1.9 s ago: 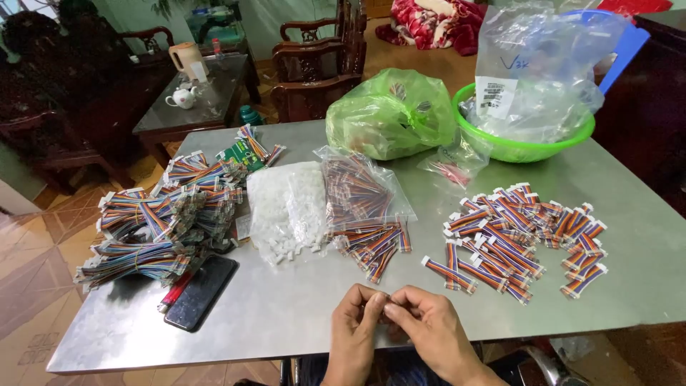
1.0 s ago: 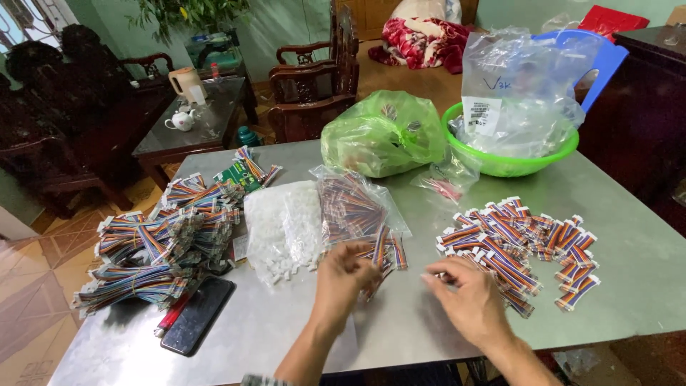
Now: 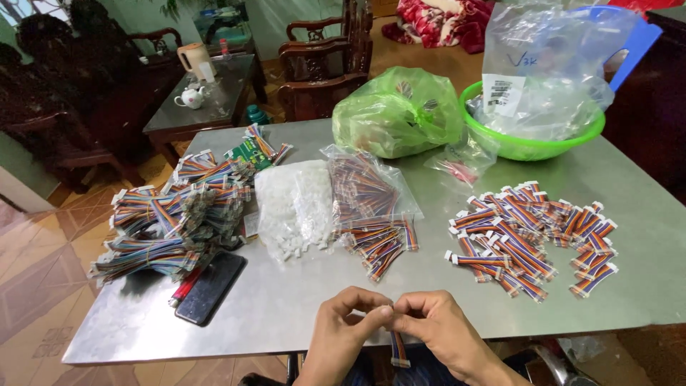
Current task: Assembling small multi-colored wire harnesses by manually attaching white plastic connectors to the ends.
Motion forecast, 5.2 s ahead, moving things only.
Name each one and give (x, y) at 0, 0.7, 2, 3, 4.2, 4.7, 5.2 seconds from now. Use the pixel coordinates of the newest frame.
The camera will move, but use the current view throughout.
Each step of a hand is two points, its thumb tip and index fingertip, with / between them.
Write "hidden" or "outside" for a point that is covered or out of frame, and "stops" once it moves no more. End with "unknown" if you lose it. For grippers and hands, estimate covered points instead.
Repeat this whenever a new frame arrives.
multi-colored wire harness: (397, 341) (403, 337) (412, 301) (406, 301) (404, 305) (406, 310) (407, 313)
small white plastic connector: hidden hidden hidden (381, 297) (385, 301) (387, 307) (389, 310)
left hand: (390, 309)/(389, 308) (387, 307)/(385, 311) (327, 268)/(330, 258) (385, 298)/(389, 295) (383, 296)/(389, 292) (384, 308)/(390, 298) (386, 308)/(392, 302)
right hand: (380, 313)/(393, 331) (390, 318)/(401, 331) (404, 298)/(402, 311) (397, 298)/(394, 307) (397, 302)/(400, 320) (397, 305)/(402, 322) (400, 315)/(403, 327)

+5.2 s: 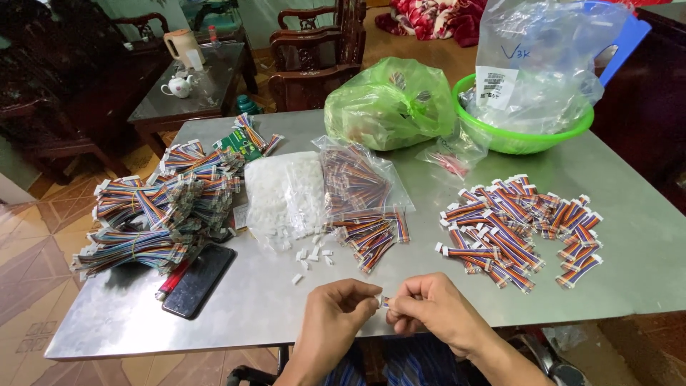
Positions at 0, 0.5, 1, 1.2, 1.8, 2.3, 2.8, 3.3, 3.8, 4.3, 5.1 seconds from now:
multi-colored wire harness: (398, 305) (397, 304) (397, 301) (397, 302) (397, 300) (392, 305) (390, 308) (390, 301) (448, 260) (455, 258) (455, 258)
multi-colored wire harness: hidden hidden hidden hidden hidden hidden hidden hidden hidden (368, 267) (391, 281)
small white plastic connector: (381, 301) (381, 301) (381, 299) (382, 299) (379, 296) (377, 300) (377, 303) (380, 295) (426, 251) (434, 242) (434, 242)
left hand: (377, 300)/(383, 294) (377, 296)/(384, 297) (379, 295)/(386, 297) (380, 294)/(388, 295) (378, 294)/(381, 293) (376, 291)/(380, 303) (375, 292)/(376, 308) (375, 290)/(376, 302) (369, 267)/(369, 267) (373, 269)/(362, 258) (385, 297)/(388, 310)
right hand: (391, 306)/(394, 318) (388, 298)/(391, 316) (387, 299)/(387, 308) (390, 296)/(390, 309) (385, 301)/(389, 312) (380, 304)/(376, 315) (382, 299)/(386, 314) (381, 304)/(386, 319) (433, 259)/(432, 259) (394, 274)/(389, 262) (383, 295)/(385, 301)

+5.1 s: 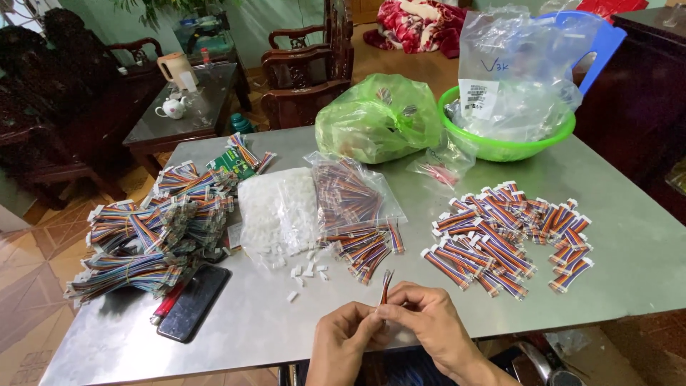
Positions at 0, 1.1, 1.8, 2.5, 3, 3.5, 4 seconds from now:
multi-colored wire harness: (385, 295) (388, 319) (392, 344) (392, 309) (394, 307) (390, 312) (388, 314)
small white plastic connector: (292, 296) (292, 296) (292, 296) hidden hidden (372, 311) (368, 309)
left hand: (380, 312)/(383, 324) (386, 341)/(386, 350) (387, 314)/(379, 322) (325, 303)/(310, 287) (315, 305)/(316, 292) (369, 313)/(372, 312) (366, 305)/(372, 300)
right hand: (377, 310)/(379, 316) (385, 306)/(392, 319) (383, 322)/(396, 335) (381, 309)/(384, 320) (385, 307)/(391, 320) (381, 310)/(378, 319) (380, 315)/(377, 321)

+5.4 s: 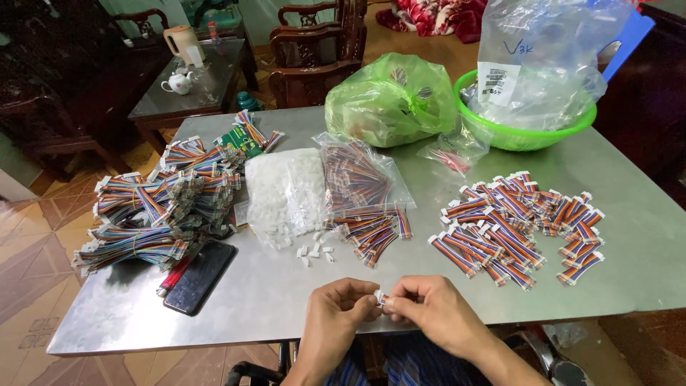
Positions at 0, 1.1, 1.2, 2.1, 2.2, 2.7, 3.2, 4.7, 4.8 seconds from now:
left hand: (377, 297)/(381, 292) (377, 294)/(381, 295) (377, 294)/(383, 295) (375, 288)/(383, 292) (379, 290)/(379, 305) (381, 294)/(379, 308) (384, 287)/(385, 300) (393, 321)/(379, 274) (395, 330)/(383, 284)
right hand: (387, 303)/(389, 314) (382, 301)/(384, 309) (383, 299)/(382, 307) (385, 301)/(384, 310) (384, 302)/(384, 315) (386, 303)/(391, 318) (388, 299)/(393, 313) (384, 289)/(391, 299) (383, 291)/(390, 302)

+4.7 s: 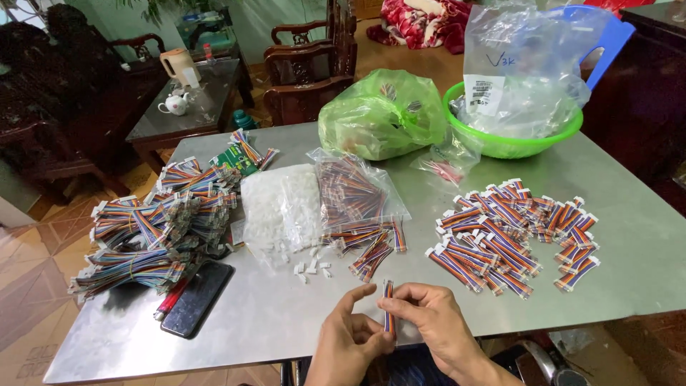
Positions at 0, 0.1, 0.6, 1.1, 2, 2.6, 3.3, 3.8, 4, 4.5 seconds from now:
multi-colored wire harness: (388, 309) (389, 317) (385, 339) (394, 348) (404, 295) (399, 303) (395, 306) stops
small white plastic connector: hidden hidden hidden hidden hidden (365, 290) (374, 301) (375, 301) (375, 304) (379, 308)
left hand: (391, 336)/(376, 288) (393, 344)/(380, 297) (381, 312)/(380, 315) (386, 315)/(379, 319) (340, 268)/(317, 275) (365, 293)/(368, 291) (371, 298)/(375, 293) (372, 299)/(376, 294) (373, 300)/(377, 295) (378, 309)/(381, 302)
right hand: (380, 303)/(388, 313) (379, 305)/(387, 316) (372, 320)/(382, 336) (378, 326)/(391, 339) (393, 296)/(394, 306) (388, 304)/(384, 308) (385, 307)/(381, 315) (386, 309)/(382, 315) (387, 308)/(385, 318) (390, 309)/(395, 324)

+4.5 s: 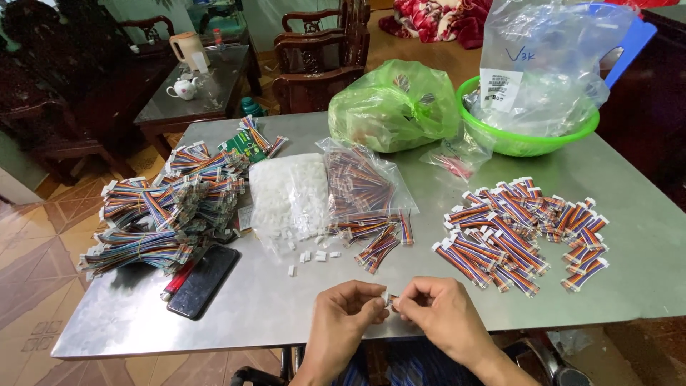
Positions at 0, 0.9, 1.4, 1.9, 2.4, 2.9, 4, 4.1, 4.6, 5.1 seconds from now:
multi-colored wire harness: (402, 302) (402, 300) (401, 299) (399, 300) (401, 300) (395, 297) (395, 309) (394, 307) (410, 289) (455, 256)
small white plastic connector: (385, 299) (382, 295) (384, 295) (383, 296) (379, 294) (379, 291) (381, 300) (382, 300) (396, 282) (437, 249)
left hand: (384, 300)/(387, 293) (383, 295)/(386, 294) (382, 296)/(387, 294) (380, 296)/(386, 294) (379, 293)/(381, 290) (376, 284)/(380, 296) (377, 289)/(377, 304) (378, 289)/(380, 305) (384, 281)/(387, 287) (354, 262)/(366, 249)
right hand: (395, 301)/(400, 316) (390, 299)/(387, 306) (391, 298)/(389, 301) (386, 298)/(390, 307) (385, 300)/(387, 311) (384, 297)/(379, 310) (383, 298)/(386, 312) (383, 294)/(385, 309) (401, 292)/(402, 303) (450, 264)/(456, 247)

